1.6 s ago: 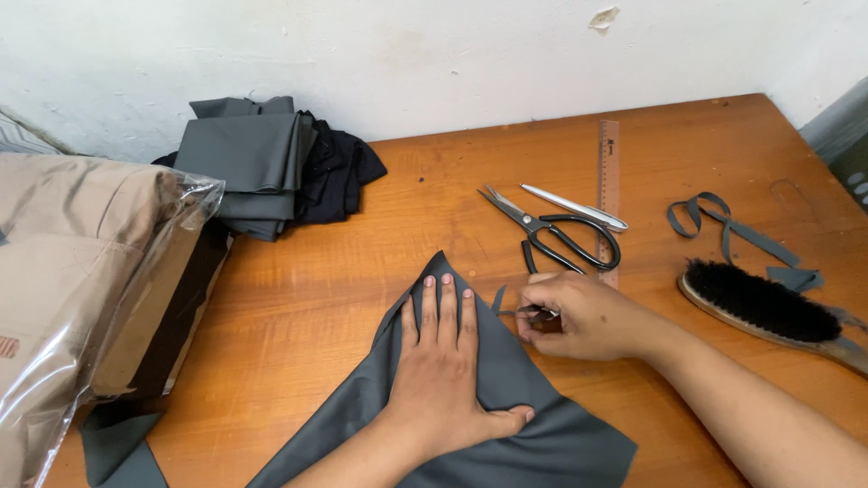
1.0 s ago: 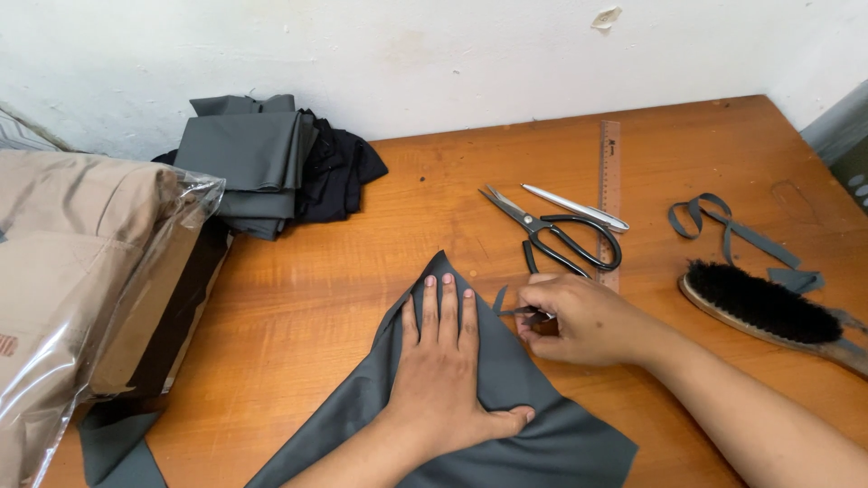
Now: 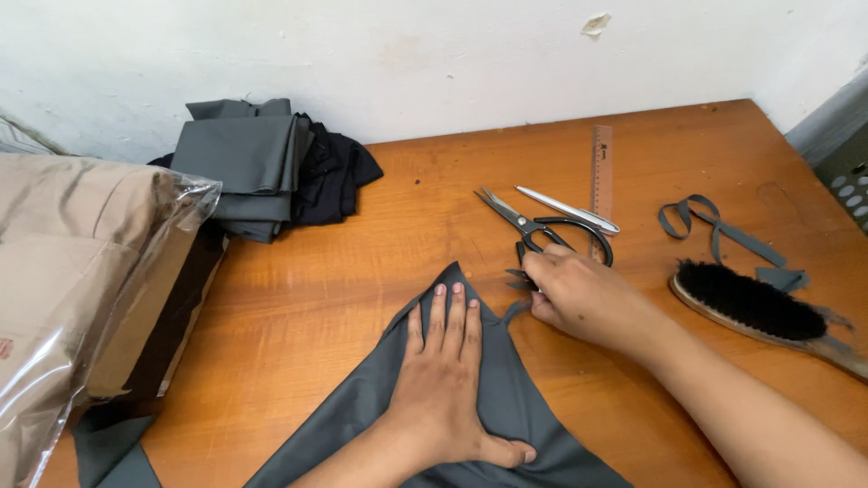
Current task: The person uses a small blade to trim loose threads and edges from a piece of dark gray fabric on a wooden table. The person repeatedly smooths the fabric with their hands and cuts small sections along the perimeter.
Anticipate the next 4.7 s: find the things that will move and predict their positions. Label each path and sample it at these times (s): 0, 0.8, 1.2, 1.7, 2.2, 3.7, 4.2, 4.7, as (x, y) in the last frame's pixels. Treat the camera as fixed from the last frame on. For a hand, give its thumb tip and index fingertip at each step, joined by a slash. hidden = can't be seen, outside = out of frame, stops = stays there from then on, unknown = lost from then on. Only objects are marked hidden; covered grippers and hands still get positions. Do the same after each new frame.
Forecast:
dark gray fabric piece: (461, 409) (455, 412) (448, 419) (447, 413) (444, 413) (427, 430) stops
small black thread snips: (529, 281) (540, 280) (530, 291) (566, 276) (539, 304) hidden (536, 296) (599, 220)
left hand: (531, 459)/(472, 300) (521, 388)/(450, 277) (520, 400)/(452, 278) (521, 407)/(460, 285) (524, 410)/(454, 282) (521, 480)/(513, 337) stops
right hand: (547, 293)/(551, 288) (517, 287)/(534, 298) (527, 312)/(535, 315) (524, 299)/(570, 290) (508, 330)/(543, 309) (595, 237)/(564, 215) (503, 318)/(509, 306) (582, 215)/(573, 214)

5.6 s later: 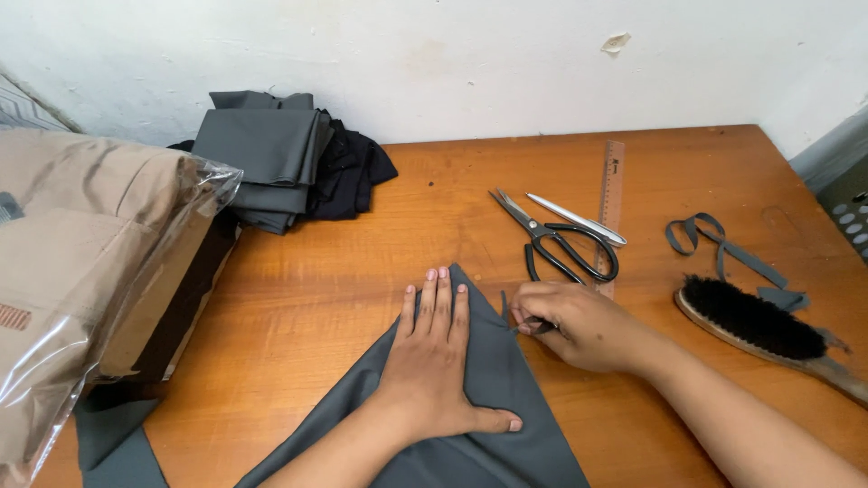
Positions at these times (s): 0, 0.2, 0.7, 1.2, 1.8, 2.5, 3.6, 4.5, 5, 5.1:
dark gray fabric piece: (441, 413) (440, 414) (445, 411) (450, 413) (468, 407) (468, 415) (470, 430) stops
small black thread snips: (540, 324) (550, 325) (534, 331) (529, 332) (557, 322) hidden (561, 315) (560, 314) (548, 319) (548, 320)
left hand: (520, 428)/(463, 285) (521, 430)/(463, 284) (527, 410)/(472, 284) (521, 378)/(457, 278) (447, 289)/(438, 301) (490, 324)/(480, 325) (500, 352)/(465, 334) (501, 353)/(473, 338) (502, 361)/(484, 337) (501, 364)/(485, 337)
right hand: (542, 326)/(549, 332) (576, 327)/(556, 330) (523, 332)/(526, 338) (552, 331)/(522, 335) (529, 318)/(556, 331) (589, 321)/(562, 321) (522, 344)/(567, 328) (532, 350)/(567, 327) (522, 358)/(556, 335) (522, 358)/(557, 333)

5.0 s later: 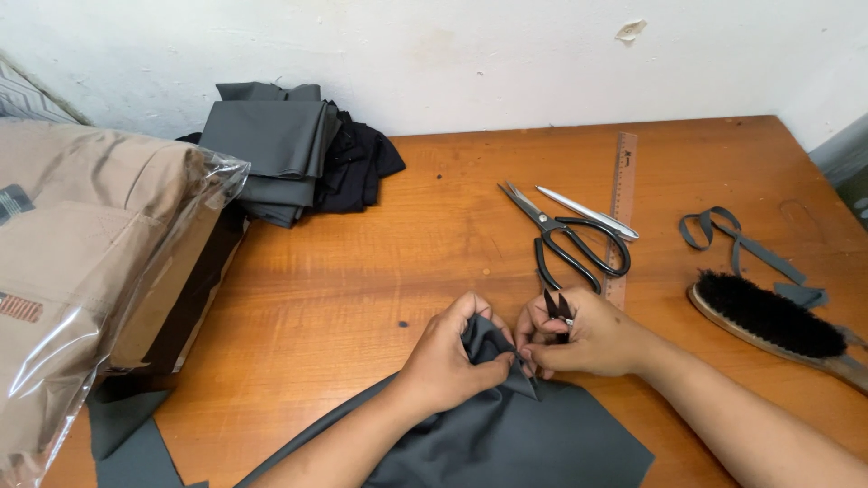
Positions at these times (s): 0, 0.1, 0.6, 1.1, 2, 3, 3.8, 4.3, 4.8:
small black thread snips: (559, 313) (558, 314) (608, 263) (581, 304) (628, 261) (634, 252) (578, 306) (567, 307) (592, 274)
left hand: (512, 355)/(494, 331) (510, 358)/(495, 331) (513, 363)/(490, 337) (516, 358)/(482, 331) (520, 379)/(497, 338) (525, 358)/(497, 364) (501, 327)/(506, 312) (502, 338)/(510, 320) (498, 349)/(509, 333)
right hand: (531, 353)/(567, 330) (532, 353)/(568, 327) (567, 285)/(606, 281) (537, 337)/(589, 313) (580, 275)/(625, 279) (578, 253)/(622, 270) (523, 322)/(579, 323) (528, 331)/(573, 318) (552, 292)/(589, 296)

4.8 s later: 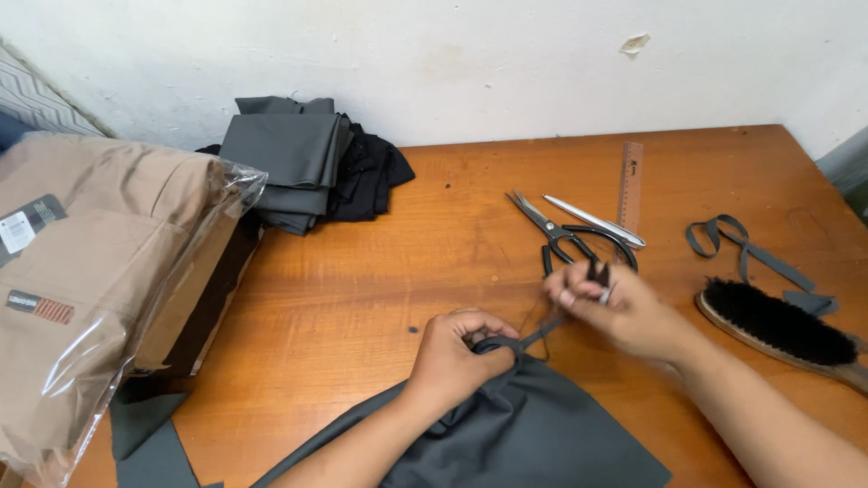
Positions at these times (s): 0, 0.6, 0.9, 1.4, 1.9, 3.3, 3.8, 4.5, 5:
dark gray fabric piece: (488, 428) (495, 423) (494, 422) (490, 400) (490, 385) (492, 385) (490, 383) (489, 381) (469, 372)
small black thread snips: (599, 281) (577, 309) (613, 272) (607, 278) (602, 283) (596, 290) (589, 292) (609, 303) (603, 286)
left hand: (507, 354)/(518, 339) (510, 327)/(512, 330) (506, 325)/(505, 336) (447, 276)/(458, 275) (417, 252)/(425, 257) (412, 250)/(420, 255) (410, 249)/(419, 256) (406, 249)/(415, 256) (381, 232)/(384, 238)
right hand: (560, 298)/(596, 302) (536, 320)/(580, 328) (559, 300)/(608, 298) (509, 342)/(570, 339) (548, 316)/(605, 309) (547, 343)/(595, 314) (541, 329)/(595, 310) (572, 354)/(606, 308) (557, 327)/(608, 300)

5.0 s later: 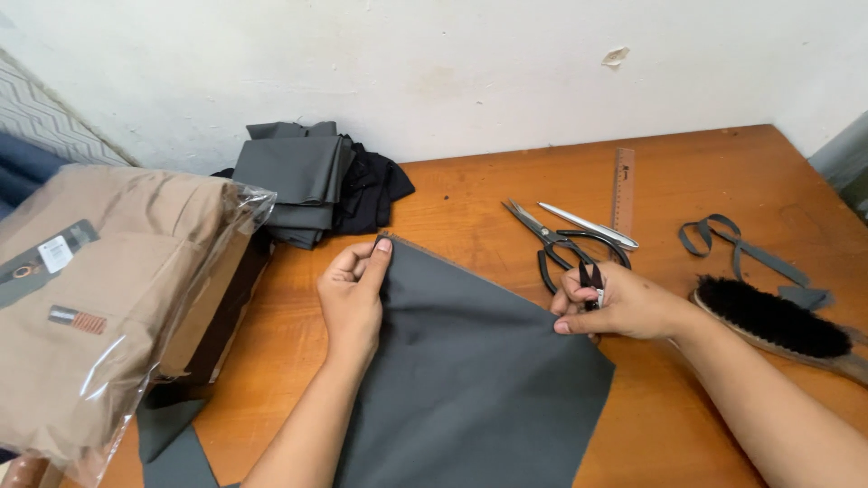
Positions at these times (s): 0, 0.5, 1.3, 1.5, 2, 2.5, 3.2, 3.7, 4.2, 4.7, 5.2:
dark gray fabric piece: (468, 373) (431, 355) (483, 339) (481, 327) (503, 331) (507, 331) (466, 349) (439, 377) (436, 377) (428, 383) (429, 383)
small black thread snips: (591, 286) (593, 275) (667, 228) (654, 228) (690, 223) (699, 227) (622, 252) (567, 321) (565, 300) (580, 280) (573, 315)
left hand: (382, 243)/(385, 250) (312, 224)/(318, 230) (332, 234)/(337, 237) (334, 225)/(343, 229) (358, 247)/(342, 284) (346, 246)/(336, 288) (302, 234)/(325, 248) (349, 239)/(320, 239) (558, 413)/(511, 357) (559, 446)/(555, 362) (562, 450)/(556, 363)
right hand: (549, 328)/(596, 300) (551, 307)/(596, 292) (619, 216)/(659, 237) (592, 231)/(643, 236) (628, 209)/(669, 241) (635, 207)/(678, 244) (568, 281)/(618, 272) (544, 374)/(581, 344) (540, 342)/(576, 317) (544, 317)/(586, 299) (542, 345)/(574, 324)

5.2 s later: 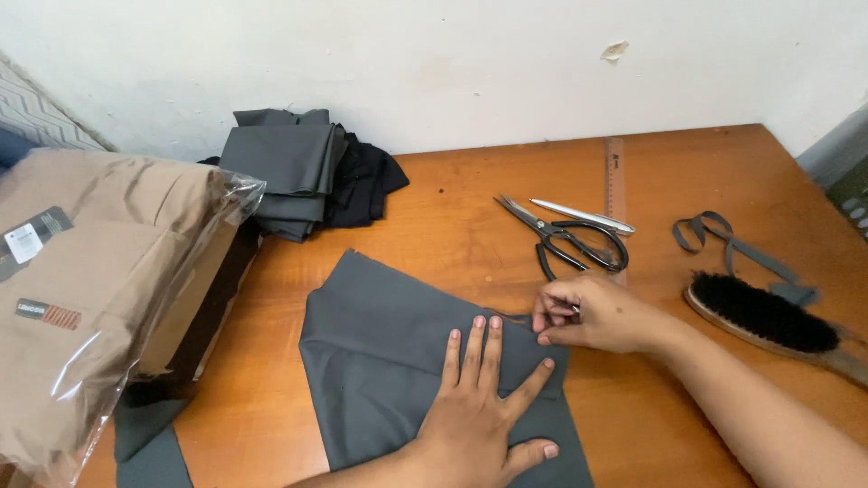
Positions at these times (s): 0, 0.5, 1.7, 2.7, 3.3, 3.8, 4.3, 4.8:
dark gray fabric piece: (425, 380) (424, 380) (427, 382) (431, 382) (434, 381) (440, 368) (379, 380) (350, 389)
small black thread snips: (571, 310) (576, 305) (561, 292) (561, 320) (562, 314) (580, 270) (572, 282) (542, 282)
left hand: (560, 447)/(555, 359) (559, 447)/(557, 361) (560, 457)/(564, 372) (565, 468)/(574, 388) (562, 468)/(577, 390) outside/(541, 450) (572, 402)/(519, 344) (494, 324)/(502, 342)
right hand: (539, 341)/(572, 319) (540, 327)/(580, 308) (545, 308)/(565, 301) (533, 332)/(554, 335) (548, 317)/(553, 328) (585, 275)/(582, 276) (548, 320)/(582, 311) (533, 296)/(546, 293)

